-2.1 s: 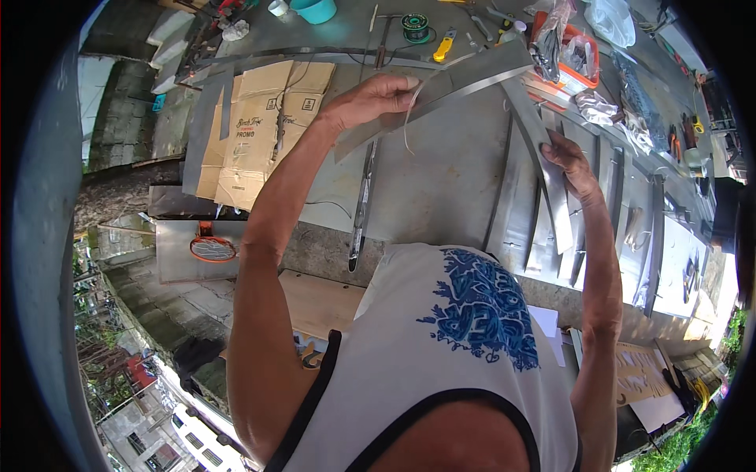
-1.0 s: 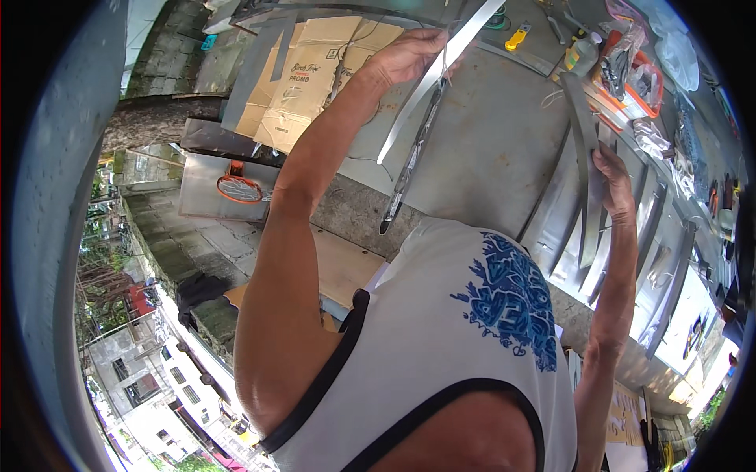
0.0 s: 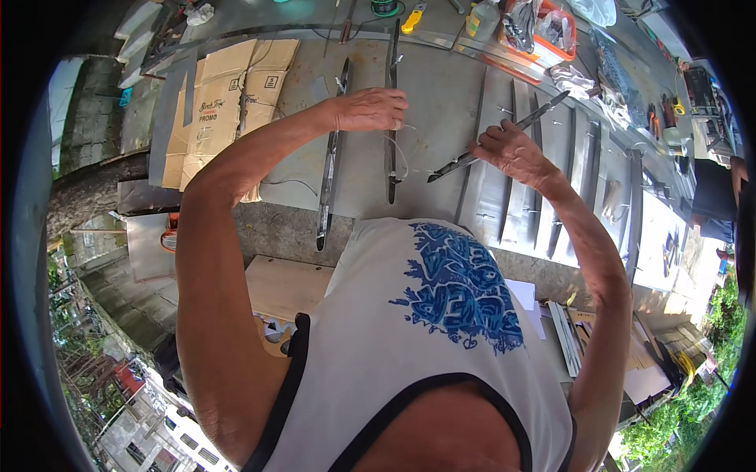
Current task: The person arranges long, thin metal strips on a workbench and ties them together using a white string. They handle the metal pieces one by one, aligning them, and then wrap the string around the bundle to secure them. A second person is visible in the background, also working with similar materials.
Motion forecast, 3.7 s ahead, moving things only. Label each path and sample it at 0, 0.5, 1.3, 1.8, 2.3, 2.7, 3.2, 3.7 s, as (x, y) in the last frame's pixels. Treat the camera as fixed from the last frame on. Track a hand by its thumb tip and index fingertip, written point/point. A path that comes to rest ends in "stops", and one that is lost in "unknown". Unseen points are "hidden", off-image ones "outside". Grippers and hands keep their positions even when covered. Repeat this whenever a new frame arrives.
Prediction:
curved metal strip with string ties: (392, 112) (377, 118) stops
curved metal strip with string ties: (499, 137) (428, 135) (422, 135) stops
left hand: (388, 125)/(395, 123) (372, 133)/(378, 128) (332, 143)/(326, 142) (330, 218)/(322, 213) (324, 215)/(315, 213) (319, 210)/(305, 203) (434, 182)/(434, 167) (554, 226)/(557, 212)
right hand: (488, 154)/(480, 146) (430, 161)/(425, 161) (438, 141)/(425, 131) (353, 205)/(341, 198) (375, 203)/(366, 193) (582, 213)/(579, 205) (591, 212)/(605, 186) (594, 205)/(611, 197)

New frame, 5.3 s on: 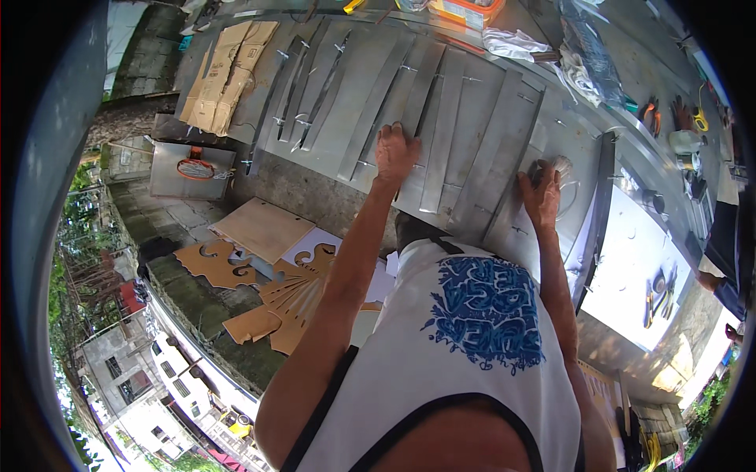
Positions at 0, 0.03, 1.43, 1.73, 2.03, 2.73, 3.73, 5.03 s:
curved metal strip with string ties: (411, 112) (412, 111) (390, 125) (380, 141) (372, 151) (384, 130) (445, 122) (419, 137)
tapered metal strip with string ties: (443, 132) (443, 132) (456, 137) (456, 148) stops
left hand: (418, 141)/(400, 124) (417, 141)/(399, 123) (386, 145)/(390, 139) (369, 154)/(395, 139) (365, 161)/(387, 137) (375, 174)/(404, 149) (458, 151)/(436, 133) (343, 166)/(341, 163)
right hand: (523, 175)/(541, 161) (524, 175)/(541, 161) (449, 156)/(451, 158) (442, 148)/(436, 137) (406, 142)/(401, 137) (403, 144)/(394, 139) (431, 111)/(440, 107) (430, 125)/(413, 126)

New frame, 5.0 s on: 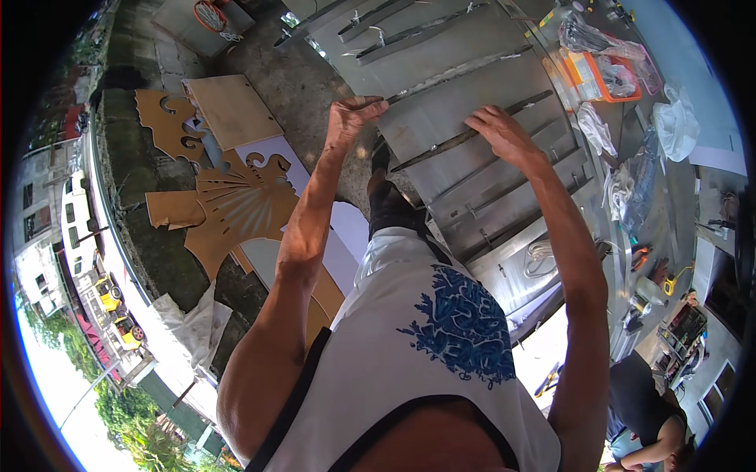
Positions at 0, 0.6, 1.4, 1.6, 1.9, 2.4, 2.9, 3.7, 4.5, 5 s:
curved metal strip with string ties: (455, 73) (447, 76) (455, 41) (465, 59) (444, 81) (452, 88) stops
tapered metal strip with string ties: (496, 163) (496, 163) (496, 163) (496, 163) (496, 163) (496, 163) (502, 175) (533, 161) (545, 186) (553, 182)
left hand: (386, 105)/(381, 100) (385, 136)/(381, 133) (367, 138)/(366, 127) (362, 131)/(356, 118) (380, 129)/(373, 118) (383, 132)/(374, 123) (417, 188)/(416, 168) (442, 213)/(438, 199) (455, 218)/(458, 203) (443, 220)/(447, 207)
right hand: (487, 131)/(472, 120) (445, 53)/(479, 69) (472, 45)/(458, 19) (481, 63)/(458, 42) (473, 82)/(450, 73) (470, 85)/(453, 75) (519, 158)/(523, 164) (540, 176)/(542, 175) (574, 194)/(574, 196) (570, 199)/(572, 196)

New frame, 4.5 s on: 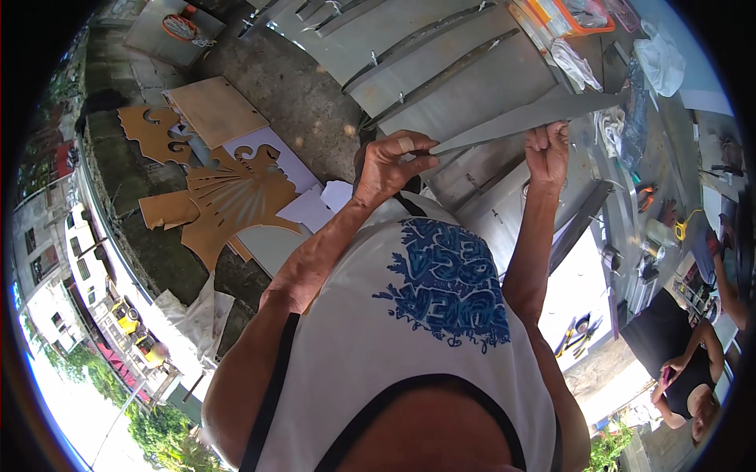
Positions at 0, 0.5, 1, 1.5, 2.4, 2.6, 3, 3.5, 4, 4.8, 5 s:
tapered metal strip with string ties: (526, 118) (541, 115) (561, 126) (577, 138) (584, 90) (537, 79) (492, 110) (471, 99) stops
curved metal strip with string ties: (502, 159) (502, 159) (502, 159) (502, 159) (502, 159) (502, 159) (502, 159) (502, 159) (507, 130) (518, 133) (533, 132)
left hand: (434, 162)/(435, 146) (425, 168)/(425, 153) (435, 161)/(436, 148) (458, 139)/(464, 122) (468, 131)/(476, 110) (451, 122)/(457, 108) (390, 157)/(394, 150) (391, 154)/(386, 143) (450, 188)/(443, 162) (451, 186)/(448, 167) (453, 186)/(449, 171)
right hand: (560, 123)/(560, 126) (555, 127)/(556, 124) (571, 133)/(572, 133) (593, 152)/(592, 155) (570, 117)/(574, 117) (559, 114)/(562, 103) (500, 125)/(498, 120) (492, 114)/(490, 104) (512, 123)/(514, 128) (524, 124)/(527, 125) (545, 128)/(546, 127)

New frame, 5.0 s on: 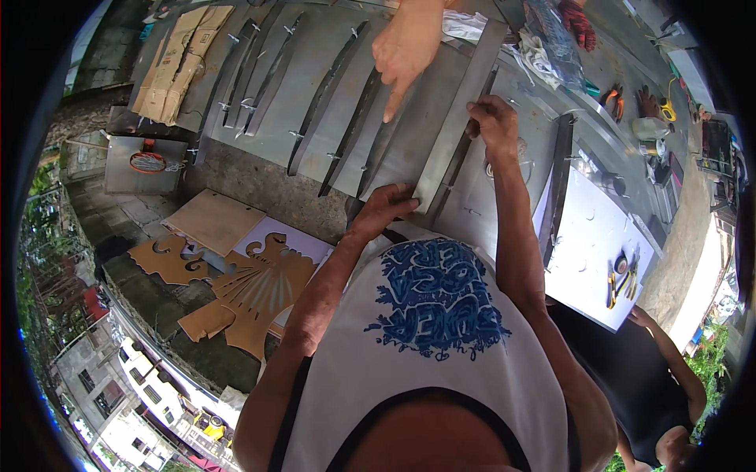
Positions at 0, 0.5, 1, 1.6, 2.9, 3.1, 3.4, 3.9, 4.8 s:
curved metal strip with string ties: (461, 116) (495, 123) (496, 121) (470, 117) (527, 91) (529, 101) (507, 99) (503, 118) (422, 143)
left hand: (418, 206)/(414, 192) (443, 204)/(444, 167) (436, 185)/(433, 159) (410, 182)/(425, 175) (379, 216)/(378, 203) (397, 209)/(399, 198) (412, 194)/(412, 180) (435, 206)/(433, 188) (318, 273)/(309, 277)
right hand: (469, 104)/(471, 102) (531, 100)/(529, 97) (532, 103)/(529, 100) (534, 101)/(532, 105) (526, 73)/(533, 67) (530, 82)/(537, 69) (510, 111)/(525, 91) (505, 123)/(511, 113) (434, 121)/(422, 121)

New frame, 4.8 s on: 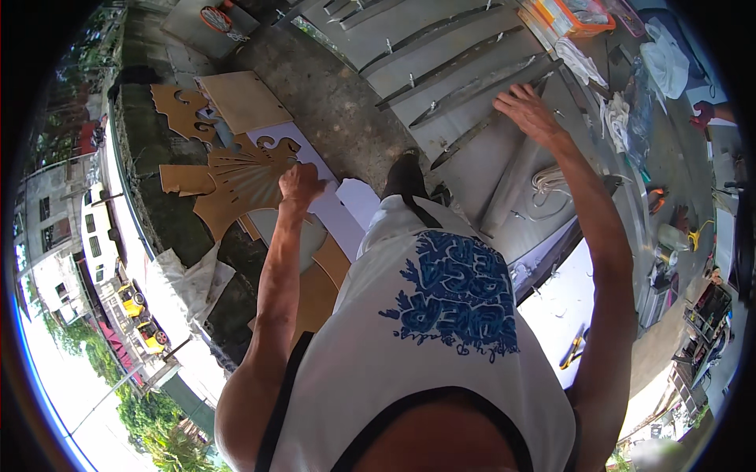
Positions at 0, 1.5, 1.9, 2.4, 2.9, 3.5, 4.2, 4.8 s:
curved metal strip with string ties: (510, 183) (568, 153) (582, 179) (585, 174) (557, 167) (505, 143) stops
left hand: (325, 181)/(314, 181) (539, 192)/(550, 156) (562, 193)/(571, 166) (564, 223)/(572, 178) (525, 202)/(526, 176) (445, 212)/(444, 209) (449, 197)/(446, 192) (445, 193)/(445, 189)
right hand: (511, 111)/(501, 105) (564, 147)/(570, 150) (611, 154)/(608, 145) (606, 162)/(603, 156) (574, 147)/(574, 144) (514, 121)/(517, 126) (534, 141)/(529, 148) (512, 137)/(512, 144)

